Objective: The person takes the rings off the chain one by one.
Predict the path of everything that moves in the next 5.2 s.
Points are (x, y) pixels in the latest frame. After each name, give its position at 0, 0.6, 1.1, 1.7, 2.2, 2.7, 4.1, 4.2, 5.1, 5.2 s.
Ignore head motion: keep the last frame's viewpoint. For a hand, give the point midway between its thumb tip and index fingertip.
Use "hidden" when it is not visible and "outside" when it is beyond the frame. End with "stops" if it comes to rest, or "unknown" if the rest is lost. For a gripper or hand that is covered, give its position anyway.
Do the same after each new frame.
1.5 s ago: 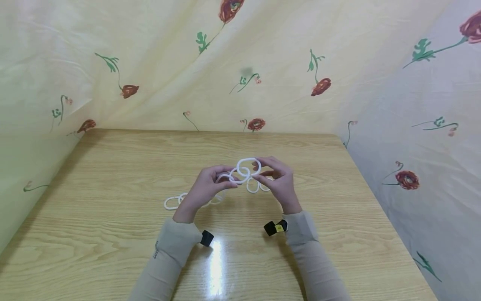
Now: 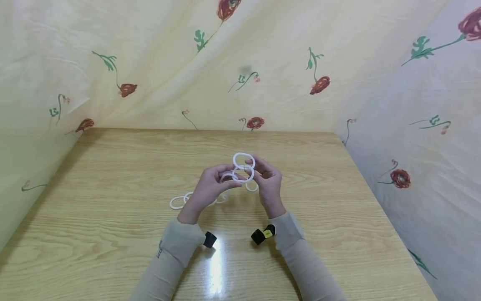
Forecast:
white plastic ring: (243, 161) (244, 160) (243, 160) (242, 160) (244, 158) (247, 157) (275, 169) (276, 169) (280, 183) (278, 184)
right hand: (257, 164) (257, 162) (256, 162) (256, 161) (256, 161) (260, 159) (289, 168) (289, 168) (292, 184) (290, 185)

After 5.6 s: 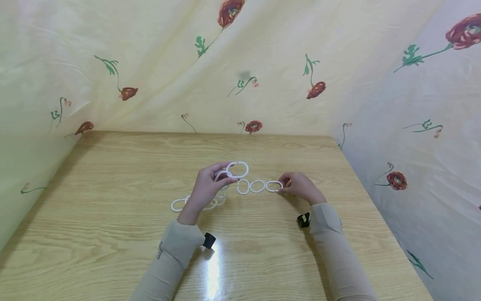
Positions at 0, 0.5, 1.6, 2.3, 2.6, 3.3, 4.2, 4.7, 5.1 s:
white plastic ring chain: (222, 186) (223, 186) (211, 189) (206, 201) (206, 204) stops
white plastic ring: (238, 170) (238, 170) (227, 174) (226, 182) (227, 182) (230, 183) (225, 197) stops
white plastic ring: (224, 178) (224, 178) (212, 181) (209, 189) (212, 192) stops
left hand: (243, 172) (243, 172) (233, 176) (223, 184) (221, 188) (220, 199) stops
right hand: (286, 189) (286, 182) (242, 182) (239, 184) (241, 185) (246, 185) (235, 194) stops

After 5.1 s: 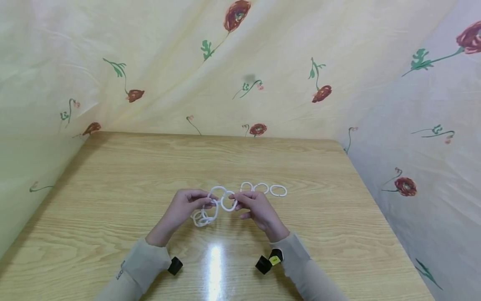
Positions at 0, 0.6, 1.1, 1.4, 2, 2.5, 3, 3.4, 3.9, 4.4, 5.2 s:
white plastic ring chain: (209, 209) (207, 206) (204, 207) (202, 208) (200, 208) (200, 207) (200, 207) (200, 207) (203, 208) (204, 210) (205, 220)
white plastic ring: (229, 201) (229, 199) (232, 195) (235, 194) (243, 197) (246, 202) stops
white plastic ring: (217, 196) (215, 191) (211, 190) (209, 192) (207, 191) (208, 191) (208, 190) (208, 189) (211, 191) (214, 194) (219, 205)
left hand: (220, 199) (218, 197) (214, 197) (213, 198) (210, 197) (210, 197) (210, 196) (210, 196) (213, 197) (216, 201) (221, 210)
right hand: (240, 197) (241, 196) (245, 194) (249, 193) (256, 197) (258, 201) (261, 205) (263, 205) (261, 201) (247, 196) (234, 199)

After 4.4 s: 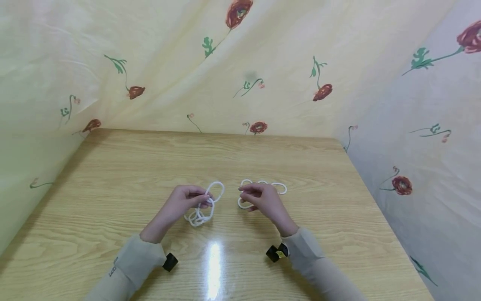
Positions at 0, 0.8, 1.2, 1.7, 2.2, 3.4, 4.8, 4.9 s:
white plastic ring chain: (205, 207) (206, 217) (206, 218) (203, 219) (207, 217) (206, 213) (205, 206) (205, 206)
white plastic ring: (215, 191) (220, 203) (222, 204) (222, 204) (220, 205) (228, 199) (236, 196) (236, 197)
left hand: (217, 198) (223, 207) (224, 207) (226, 206) (229, 211) (226, 215) (222, 202) (221, 201)
right hand: (248, 193) (235, 196) (235, 199) (235, 199) (233, 200) (244, 196) (252, 198) (253, 198)

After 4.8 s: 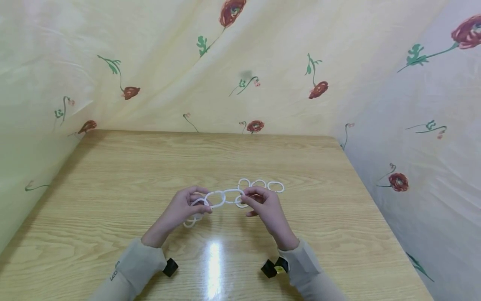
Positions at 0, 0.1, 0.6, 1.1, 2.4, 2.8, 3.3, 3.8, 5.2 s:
white plastic ring: (233, 196) (233, 196) (235, 196) (227, 196) (224, 193) (223, 191) (225, 189) (227, 188) (261, 183)
right hand: (249, 196) (249, 197) (250, 197) (241, 197) (237, 198) (236, 197) (237, 196) (241, 193) (278, 184)

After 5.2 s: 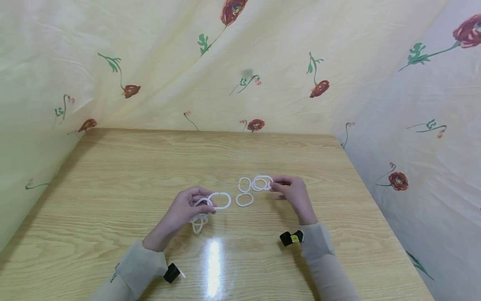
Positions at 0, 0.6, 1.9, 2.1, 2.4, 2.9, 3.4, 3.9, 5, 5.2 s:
white plastic ring chain: (206, 208) (206, 208) (205, 208) (205, 208) (208, 202) (209, 198) (209, 199) (210, 199) (215, 203) (216, 201)
white plastic ring: (262, 182) (263, 195) (263, 198) (263, 198) (263, 198) (263, 198) (263, 198) (263, 198) hidden hidden
left hand: (221, 201) (221, 201) (219, 202) (219, 202) (223, 197) (225, 193) (224, 192) (225, 192) (223, 196) (223, 196)
right hand: (279, 183) (279, 194) (274, 192) (263, 193) (245, 199) (235, 202) (233, 197) (234, 196) (240, 189) (241, 188)

